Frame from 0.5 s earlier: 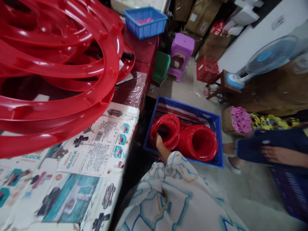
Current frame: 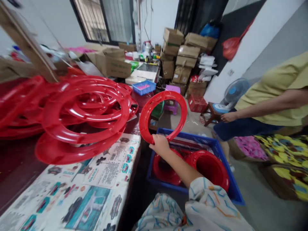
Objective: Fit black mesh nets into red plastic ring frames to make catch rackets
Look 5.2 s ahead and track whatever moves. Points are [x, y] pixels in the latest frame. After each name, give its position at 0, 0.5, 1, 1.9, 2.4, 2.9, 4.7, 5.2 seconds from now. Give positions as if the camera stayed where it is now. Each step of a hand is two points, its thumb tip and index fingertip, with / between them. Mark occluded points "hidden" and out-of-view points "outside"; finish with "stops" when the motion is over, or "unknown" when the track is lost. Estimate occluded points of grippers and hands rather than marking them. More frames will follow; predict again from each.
red plastic ring frame: [163, 117] [49, 77] outside hidden hidden hidden hidden hidden
right hand: [150, 142]/[152, 137] [118, 104]/[115, 113] [50, 106]/[53, 123] outside outside unknown

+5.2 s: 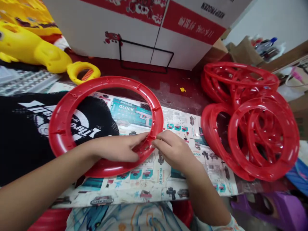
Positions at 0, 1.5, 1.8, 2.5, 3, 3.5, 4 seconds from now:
red plastic ring frame: [107, 125] [108, 135] [107, 137] [105, 138] [103, 136] [105, 134] [104, 134]
left hand: [138, 155]/[157, 137] [152, 156]/[151, 160] [150, 156]/[149, 164] [149, 159]/[144, 170] [149, 161]/[144, 171] [147, 158]/[142, 170] [145, 172]/[147, 165]
right hand: [157, 142]/[153, 145] [151, 148]/[154, 153] [150, 152]/[152, 156] [152, 152]/[152, 156] [150, 153]/[153, 157] [153, 153]/[156, 158] [152, 157]/[156, 164]

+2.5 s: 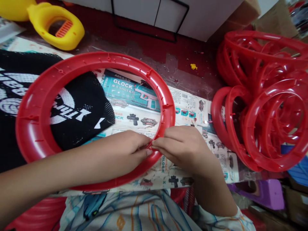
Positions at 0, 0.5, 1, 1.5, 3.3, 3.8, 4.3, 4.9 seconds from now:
red plastic ring frame: [96, 120] [94, 118] [97, 115] [95, 115] [94, 112] [94, 110] [97, 113] [98, 115]
left hand: [154, 148]/[147, 159] [153, 149]/[147, 160] [151, 147]/[144, 158] [148, 162]/[150, 154] unknown
right hand: [157, 141]/[157, 145] [155, 141]/[157, 145] [158, 141]/[161, 147] [157, 145]/[161, 153] [155, 137]/[157, 142] [153, 139]/[156, 145] [153, 142]/[156, 148] [158, 144]/[159, 150]

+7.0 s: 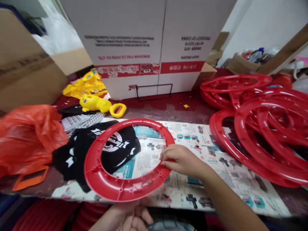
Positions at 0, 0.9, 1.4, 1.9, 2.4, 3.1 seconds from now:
red plastic ring frame: [130, 159] [114, 142] [120, 141] [124, 140] [123, 141] [126, 138]
left hand: [140, 198]/[150, 207] [155, 165]/[160, 163] [153, 169]/[152, 153] [152, 173]/[158, 157] [151, 177]/[159, 160] [156, 167]/[156, 155]
right hand: [163, 161]/[163, 166] [169, 151]/[178, 154] [159, 159]/[159, 162] [157, 157]/[160, 161] [158, 157]/[161, 163] [156, 162]/[159, 168]

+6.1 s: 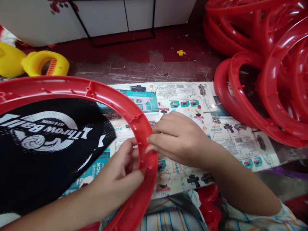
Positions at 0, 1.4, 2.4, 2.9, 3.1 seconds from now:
red plastic ring frame: [70, 157] [79, 158] [79, 161] [68, 158] [68, 159]
left hand: [150, 165]/[149, 144] [154, 162]/[155, 155] [153, 174]/[155, 154] [149, 166]/[154, 150] [148, 166]/[155, 151]
right hand: [147, 142]/[154, 143] [150, 147]/[155, 157] [147, 141]/[159, 143] [151, 144]/[161, 157] [151, 143]/[164, 158]

